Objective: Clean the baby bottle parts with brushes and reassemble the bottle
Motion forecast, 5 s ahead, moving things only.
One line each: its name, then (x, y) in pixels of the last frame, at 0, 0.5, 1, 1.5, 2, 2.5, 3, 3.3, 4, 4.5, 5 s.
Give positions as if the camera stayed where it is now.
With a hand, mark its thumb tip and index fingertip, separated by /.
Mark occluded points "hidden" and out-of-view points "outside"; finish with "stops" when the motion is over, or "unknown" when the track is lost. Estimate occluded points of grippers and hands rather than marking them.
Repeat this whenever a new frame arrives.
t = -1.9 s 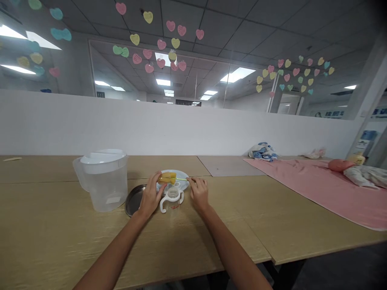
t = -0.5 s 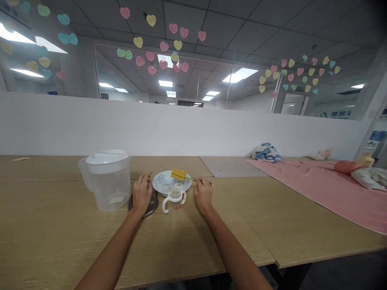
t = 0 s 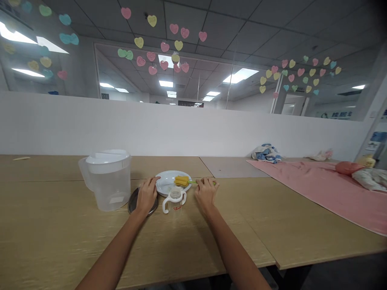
yellow sponge brush with green handle: (189, 182) (189, 183) (182, 188) (182, 187) (182, 187) (182, 182) (181, 184) (183, 184) (186, 180) (187, 180) (182, 186)
silicone nipple with weighted straw: hidden hidden hidden hidden hidden (162, 186) (156, 182) (148, 185) hidden hidden (139, 209)
left hand: (154, 185)/(160, 178) (158, 187)/(164, 183) (165, 188)/(168, 188) (167, 189)/(167, 183) (168, 190)/(166, 190) (165, 186)/(168, 184) (161, 181)/(158, 179) (153, 179)/(150, 187) (145, 189)/(145, 187) (147, 189)/(147, 190) (163, 187)/(165, 189)
right hand: (201, 186)/(196, 182) (197, 185)/(193, 183) (195, 187)/(189, 186) (196, 187)/(190, 187) (196, 187)/(190, 187) (197, 185)/(191, 183) (196, 185)/(190, 184) (199, 184)/(194, 185) (201, 182)/(198, 183) (200, 183)/(197, 182) (194, 186)/(188, 185)

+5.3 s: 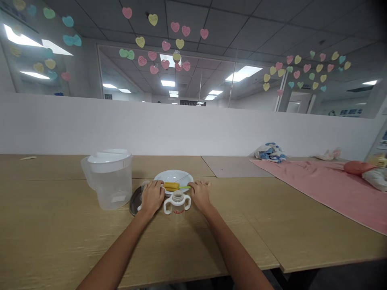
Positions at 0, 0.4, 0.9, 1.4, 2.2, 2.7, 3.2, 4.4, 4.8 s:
yellow sponge brush with green handle: (180, 187) (178, 187) (191, 178) (180, 186) (183, 181) (177, 183) (183, 179) stops
white screw collar ring: hidden hidden (175, 184) (172, 184) (167, 184) (159, 180) (153, 179) (146, 195) (144, 195)
left hand: (161, 187)/(164, 185) (160, 187)/(161, 182) (161, 187)/(164, 184) (161, 187)/(164, 187) (164, 185)/(166, 179) (157, 182)/(158, 174) (155, 178)/(154, 172) (142, 202)/(141, 206) (149, 201)/(147, 206)
right hand: (193, 187)/(187, 186) (193, 187)/(186, 188) (202, 180)/(199, 179) (193, 185)/(188, 185) (198, 185)/(194, 181) (193, 185)/(189, 184) (197, 183)/(193, 181) (198, 184)/(194, 182) (198, 186)/(194, 184)

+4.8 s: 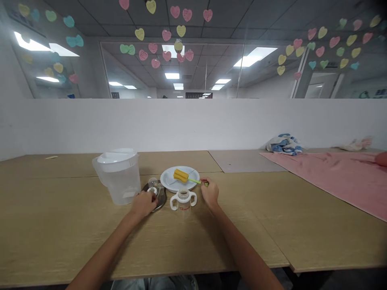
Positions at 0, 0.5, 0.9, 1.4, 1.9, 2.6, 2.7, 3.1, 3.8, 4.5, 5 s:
yellow sponge brush with green handle: (189, 179) (202, 163) (203, 179) (196, 167) (189, 168) (227, 172) (221, 182) (209, 181) stops
baby bottle with white handles: (184, 201) (185, 201) (185, 205) (172, 178) (178, 172) (173, 170) (180, 186) (187, 203) stops
silicone nipple with weighted straw: (152, 204) (152, 204) (152, 204) (152, 204) (152, 204) (152, 204) (152, 204) (152, 204) (157, 185) (163, 165) (173, 180)
thin wire straw brush: hidden (173, 181) (173, 181) (173, 181) (173, 181) (173, 181) (173, 181) (173, 181) (174, 160) (172, 140) (164, 147)
left hand: (156, 198)/(155, 202) (189, 200)/(186, 194) (191, 209)/(188, 197) (180, 183)/(176, 169) (181, 177)/(180, 165) (178, 169)/(174, 164) (183, 183)/(179, 179) (191, 211)/(187, 193) (157, 188)/(158, 188) (161, 168)/(163, 166) (175, 182)/(177, 182)
right hand: (204, 183)/(200, 181) (211, 174)/(206, 178) (212, 173)/(219, 183) (203, 158)/(211, 161) (192, 162)/(198, 166) (227, 179)/(232, 185) (227, 183)/(231, 189) (210, 182)/(210, 181) (195, 168)/(194, 171) (197, 152)/(188, 152) (186, 155)/(176, 149)

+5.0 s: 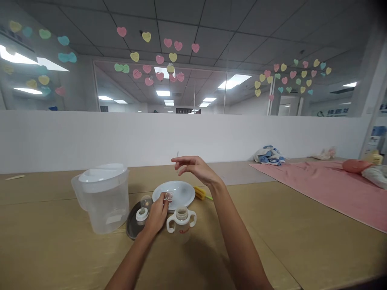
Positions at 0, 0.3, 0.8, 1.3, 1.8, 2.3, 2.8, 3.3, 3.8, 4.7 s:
thin wire straw brush: (178, 159) (177, 168) (171, 184) (170, 191) (167, 193) (167, 193) (169, 192) (170, 191) (172, 190) (182, 173)
right hand: (183, 168)/(172, 162) (173, 162)/(175, 171) (167, 163)/(175, 182) (163, 172)/(175, 189) (161, 182)/(170, 195) (157, 181)/(168, 196) (158, 187)/(168, 200) (160, 192)/(169, 201) (168, 182)/(170, 189) (188, 158)/(189, 172)

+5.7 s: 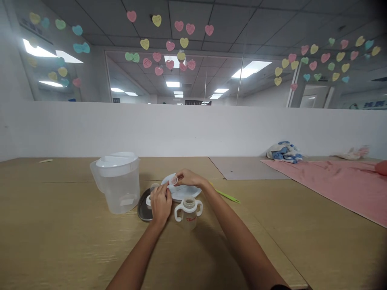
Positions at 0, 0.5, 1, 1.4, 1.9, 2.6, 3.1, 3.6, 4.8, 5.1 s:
silicone nipple with weighted straw: (174, 180) (178, 175) (183, 170) (185, 174) (187, 185) (189, 201) (189, 201) (189, 201) hidden hidden
white screw collar ring: (149, 201) (154, 196) (154, 198) (154, 197) (156, 197) (164, 185) (168, 187) (172, 183) (190, 196) (186, 196)
thin wire straw brush: (180, 183) (176, 191) (176, 191) (176, 191) (176, 191) hidden hidden hidden hidden hidden
left hand: (167, 189)/(170, 185) (152, 196)/(154, 193) (152, 197)/(154, 195) (151, 197)/(153, 196) (153, 194)/(153, 194) (162, 189)/(160, 186) (160, 187)/(160, 187) (167, 191)/(167, 182) (190, 213)/(182, 188) (186, 209)/(179, 186)
right hand: (175, 186)/(172, 185) (188, 195)/(185, 194) (182, 169)/(180, 172) (183, 176)/(182, 178) (189, 195)/(188, 191) (179, 201)/(177, 186) (167, 199)/(166, 191) (169, 194)/(165, 186) (193, 202)/(187, 193) (191, 201)/(184, 192)

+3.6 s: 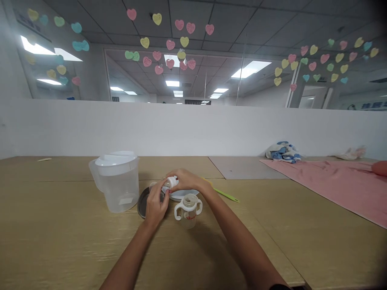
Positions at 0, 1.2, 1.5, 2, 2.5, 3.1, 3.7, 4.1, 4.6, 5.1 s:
clear bottle cap: (155, 190) (155, 190) (155, 190) (155, 190) (155, 190) (155, 190) (155, 190) (155, 191) (155, 193) (168, 184)
white screw collar ring: (172, 182) (190, 195) (186, 195) (185, 197) stops
left hand: (166, 189)/(166, 181) (189, 211)/(182, 187) (186, 207)/(178, 185) (186, 207)/(178, 187) (187, 207)/(182, 194) (187, 207)/(179, 186) (186, 205)/(176, 185) (159, 194)/(158, 184) (157, 193)/(154, 187) (168, 193)/(159, 181)
right hand: (169, 193)/(165, 185) (193, 201)/(186, 192) (191, 200)/(184, 191) (177, 197)/(184, 192) (179, 191)/(189, 193) (175, 197)/(183, 190) (177, 201)/(179, 186) (176, 199)/(179, 186) (173, 199)/(181, 189) (172, 190)/(161, 175)

